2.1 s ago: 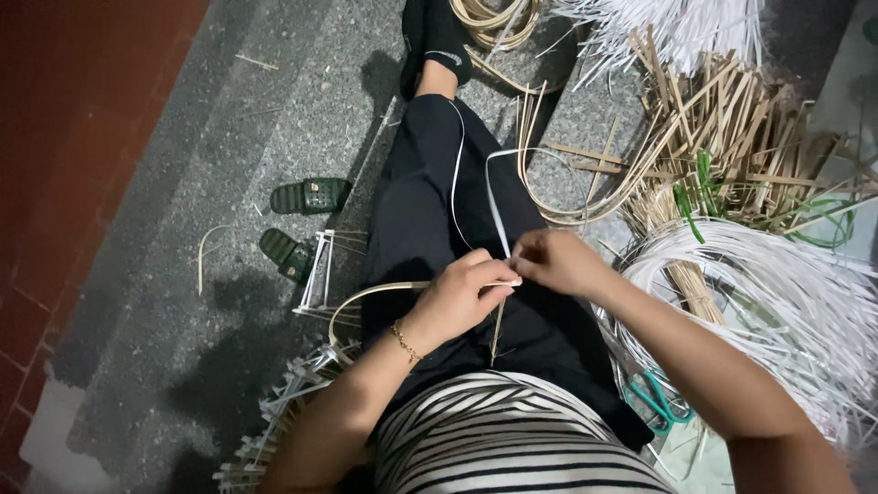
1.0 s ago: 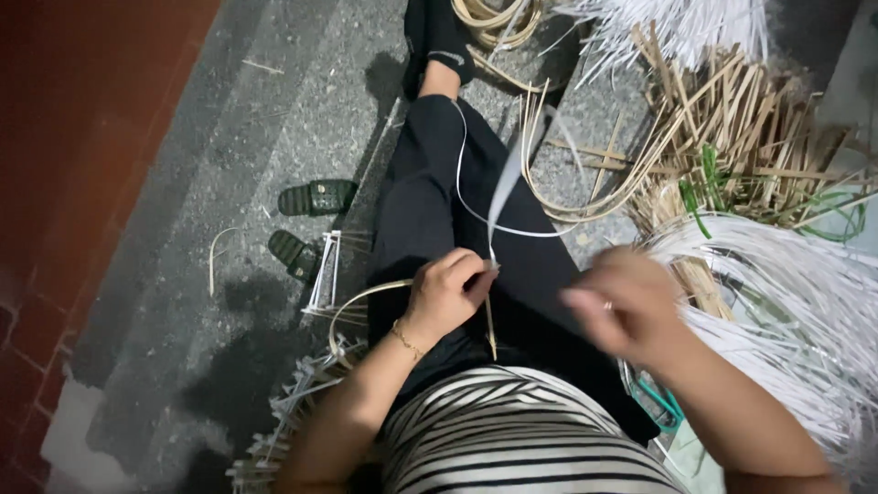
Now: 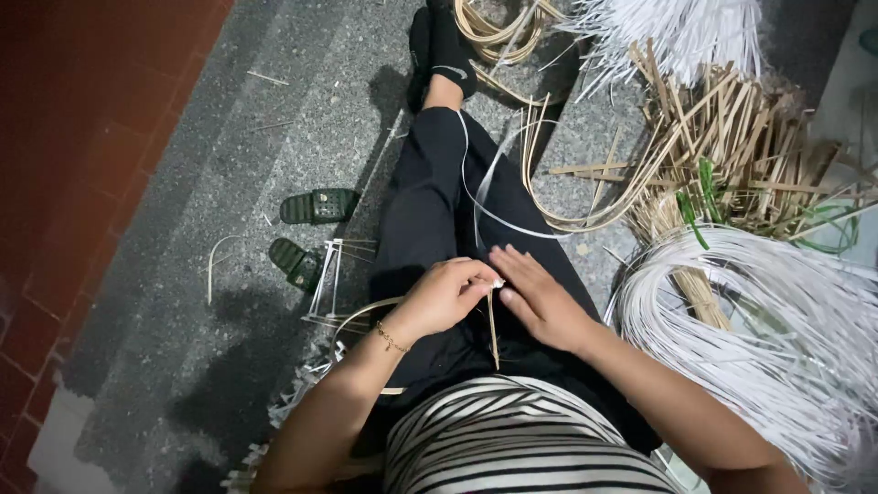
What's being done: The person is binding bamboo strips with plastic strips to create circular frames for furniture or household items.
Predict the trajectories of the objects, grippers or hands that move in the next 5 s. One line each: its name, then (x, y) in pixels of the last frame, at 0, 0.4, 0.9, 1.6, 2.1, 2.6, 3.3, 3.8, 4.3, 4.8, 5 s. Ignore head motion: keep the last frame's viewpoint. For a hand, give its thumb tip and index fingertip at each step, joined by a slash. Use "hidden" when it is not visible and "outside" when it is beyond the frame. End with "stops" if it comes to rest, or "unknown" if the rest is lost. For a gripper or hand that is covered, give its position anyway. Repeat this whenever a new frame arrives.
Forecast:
curved bamboo strip frame: (387, 302) (384, 305) (389, 314) (385, 314) (468, 273) (456, 279) (386, 303) (460, 280) (389, 301) (390, 304) (380, 305)
white plastic binding strip: (479, 213) (520, 242) (548, 234) (546, 238) (526, 228) (547, 275) (517, 228) (512, 243) (548, 319) (506, 252) (540, 253)
left hand: (487, 285)/(493, 281) (486, 284)/(491, 279) (491, 301)/(498, 291) (488, 305)/(495, 295) (476, 276)/(478, 270) (481, 277)/(478, 276) (489, 294)/(483, 289) (476, 282)/(478, 274) (479, 284)/(478, 274) (483, 285)/(487, 277) (480, 280)/(475, 272)
right hand: (511, 287)/(505, 252) (503, 327)/(513, 325) (501, 295)/(508, 305) (491, 314)/(490, 321) (491, 303)/(492, 286) (858, 238)/(839, 230) (493, 265)/(502, 279) (494, 347)/(479, 331) (498, 246)/(502, 249) (520, 222)/(513, 233) (731, 199)/(719, 194)

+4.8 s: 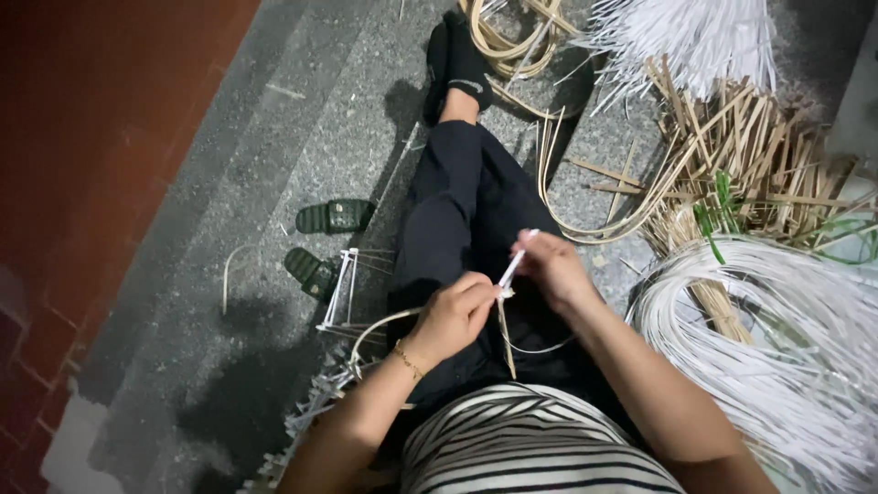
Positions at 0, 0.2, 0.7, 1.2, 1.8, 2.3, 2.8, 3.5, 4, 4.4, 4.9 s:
curved bamboo strip frame: (401, 314) (390, 316) (459, 278) (463, 278) (479, 286) (417, 261) (465, 332) (473, 262) (484, 296) (492, 295) (494, 284)
white plastic binding strip: (514, 265) (548, 267) (592, 239) (621, 219) (619, 250) (550, 296) (526, 319) (465, 292) (486, 274) (481, 324) (487, 320)
left hand: (492, 296)/(496, 289) (490, 292)/(484, 285) (466, 283)/(474, 279) (473, 288)/(481, 286) (464, 293)/(464, 283) (399, 267)/(389, 274) (448, 322)/(444, 310) (451, 262)/(443, 260) (467, 296)/(468, 287) (473, 291)/(471, 287) (472, 285)/(467, 283)
right hand: (528, 236)/(521, 247) (737, 215)/(725, 210) (496, 317)/(478, 281) (506, 292)/(505, 271) (484, 332)/(472, 320) (710, 343)/(698, 339) (465, 297)/(463, 311) (480, 327)/(491, 326) (506, 262)/(504, 271) (493, 359)/(490, 359) (511, 359)/(500, 361)

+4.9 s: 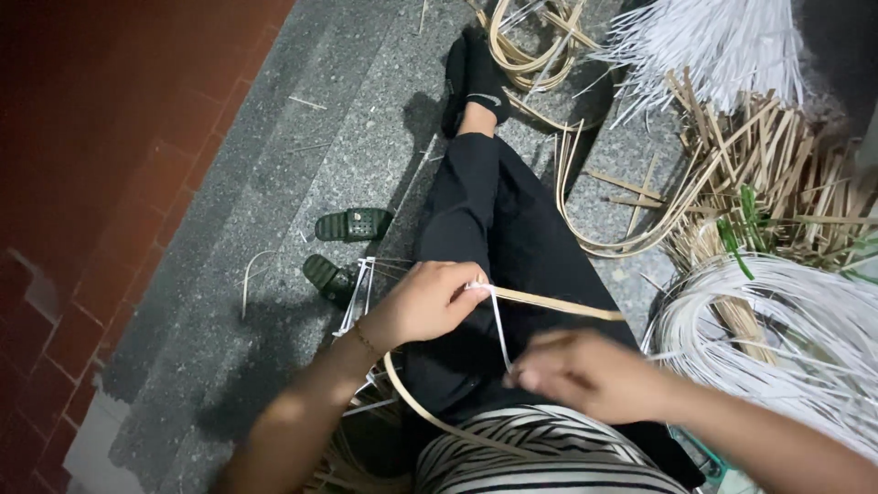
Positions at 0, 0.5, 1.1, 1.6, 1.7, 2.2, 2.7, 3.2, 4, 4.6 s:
curved bamboo strip frame: (508, 294) (508, 313) (494, 291) (519, 333) (521, 354) (527, 330) (522, 310) (518, 318) (524, 348) (530, 323)
white plastic binding strip: (501, 329) (510, 290) (484, 306) (563, 337) (546, 332) (513, 325) (519, 324) (529, 297) (550, 299) (515, 348)
left hand: (486, 294)/(481, 292) (488, 305)/(492, 302) (473, 287)/(478, 285) (505, 332)/(492, 324) (511, 345)/(496, 335) (510, 325)/(507, 321) (499, 309)/(491, 309) (495, 312)/(487, 309) (506, 345)/(493, 340) (510, 321)/(508, 321)
right hand: (525, 369)/(513, 371) (533, 277)/(514, 262) (509, 342)/(497, 331) (530, 318)/(511, 312) (528, 314)/(515, 318) (517, 346)/(510, 348) (549, 360)/(554, 365) (560, 299)/(551, 297) (678, 257)/(667, 246) (528, 388)/(528, 391)

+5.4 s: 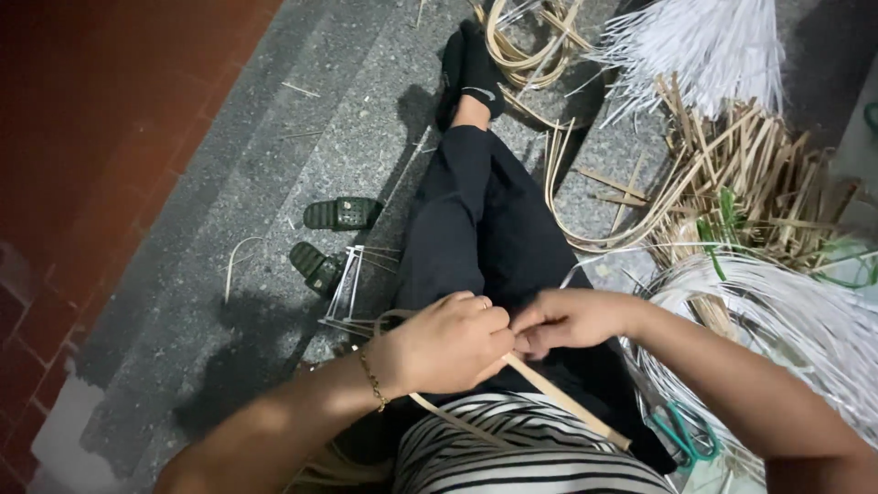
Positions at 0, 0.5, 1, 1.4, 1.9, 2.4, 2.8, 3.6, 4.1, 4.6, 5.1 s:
curved bamboo strip frame: (519, 365) (518, 342) (518, 341) (521, 336) (520, 339) (516, 337) (376, 325) (372, 333) (366, 334) (364, 337) (362, 323)
white plastic binding strip: (576, 269) (505, 335) (512, 307) (504, 343) (509, 334) (499, 332) (554, 263) (524, 299) stops
left hand: (503, 359)/(491, 350) (501, 340)/(495, 334) (503, 339)/(499, 334) (501, 334)/(488, 329) (504, 347)/(497, 337) (500, 347)/(490, 335) (506, 357)/(484, 353) (506, 349)/(491, 342) (499, 344)/(492, 339) (503, 345)/(490, 337) (500, 329)/(482, 325)
right hand: (526, 331)/(521, 330) (520, 333)/(516, 343) (521, 321)/(518, 321) (508, 359)/(497, 364) (519, 337)/(512, 340) (524, 342)/(517, 330) (519, 329)/(502, 309) (539, 270)/(549, 272) (530, 296)/(526, 304) (540, 293)/(538, 299) (546, 303)/(543, 305)

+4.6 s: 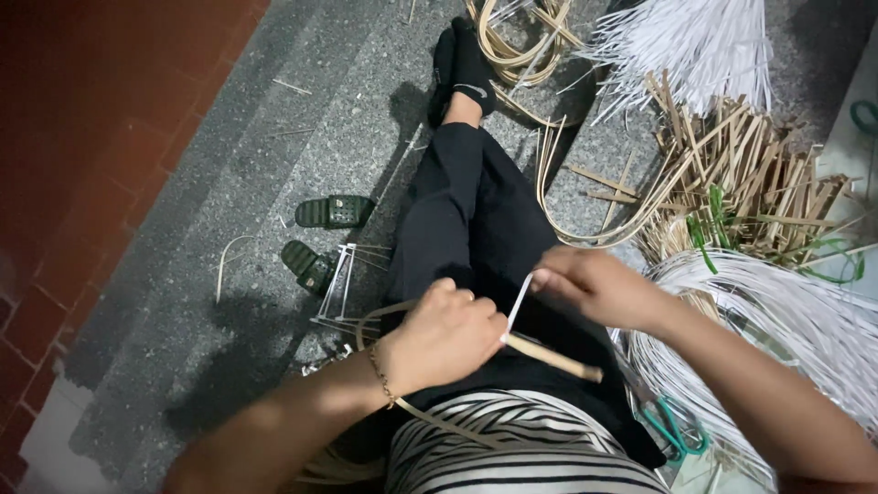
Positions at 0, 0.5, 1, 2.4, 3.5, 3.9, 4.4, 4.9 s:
white plastic binding strip: (520, 302) (519, 298) (522, 305) (515, 352) (527, 317) (526, 318) (525, 319) (530, 352)
left hand: (500, 342)/(488, 333) (498, 325)/(480, 321) (499, 320)/(484, 317) (505, 324)/(496, 325) (515, 359)/(501, 350) (515, 354)/(507, 347) (510, 346)/(496, 341) (520, 370)/(515, 357)
right hand: (538, 289)/(536, 296) (545, 299)/(541, 301) (548, 314)/(539, 317) (529, 386)/(538, 387) (539, 304)/(542, 321) (543, 325)/(534, 333) (546, 307)/(541, 321) (539, 333)/(523, 340)

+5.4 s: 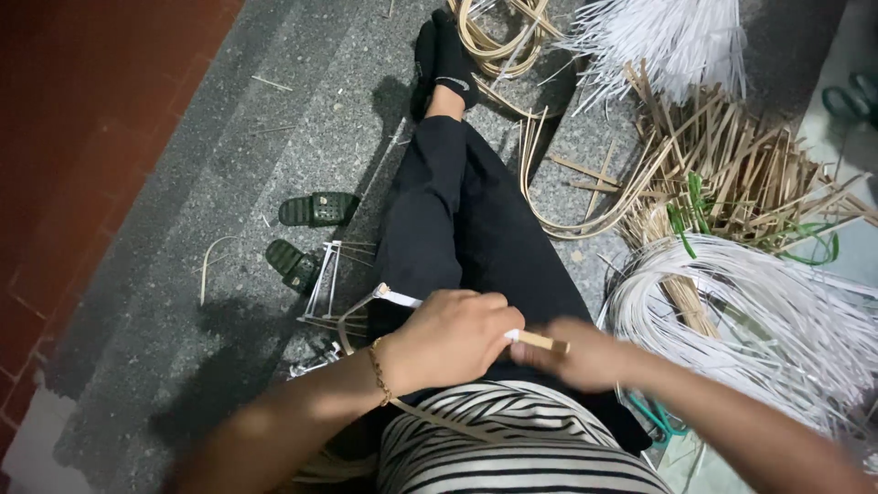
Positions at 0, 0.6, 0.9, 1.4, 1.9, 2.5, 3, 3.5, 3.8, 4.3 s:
curved bamboo strip frame: (342, 327) (340, 328) (345, 322) (343, 327) (343, 322) (338, 326) (341, 323) (318, 287) (315, 281) (359, 314)
white plastic binding strip: (513, 335) (520, 313) (514, 342) (523, 317) (541, 339) (517, 332) (526, 312) (477, 192) (462, 140) (447, 258)
left hand: (511, 337)/(508, 330) (508, 349)/(494, 340) (514, 348)/(509, 338) (514, 355)/(504, 348) (518, 354)/(508, 345) (513, 341)/(509, 335) (517, 334)/(514, 327) (449, 204)/(458, 203) (445, 188)/(449, 182) (472, 262)/(478, 253)
right hand: (525, 355)/(527, 360) (536, 305)/(536, 314) (529, 345)/(524, 348) (542, 311)/(535, 320) (530, 325)/(517, 334) (525, 336)/(526, 341) (534, 305)/(538, 315) (568, 287)/(569, 240) (471, 372)/(462, 298) (498, 289)/(484, 270)

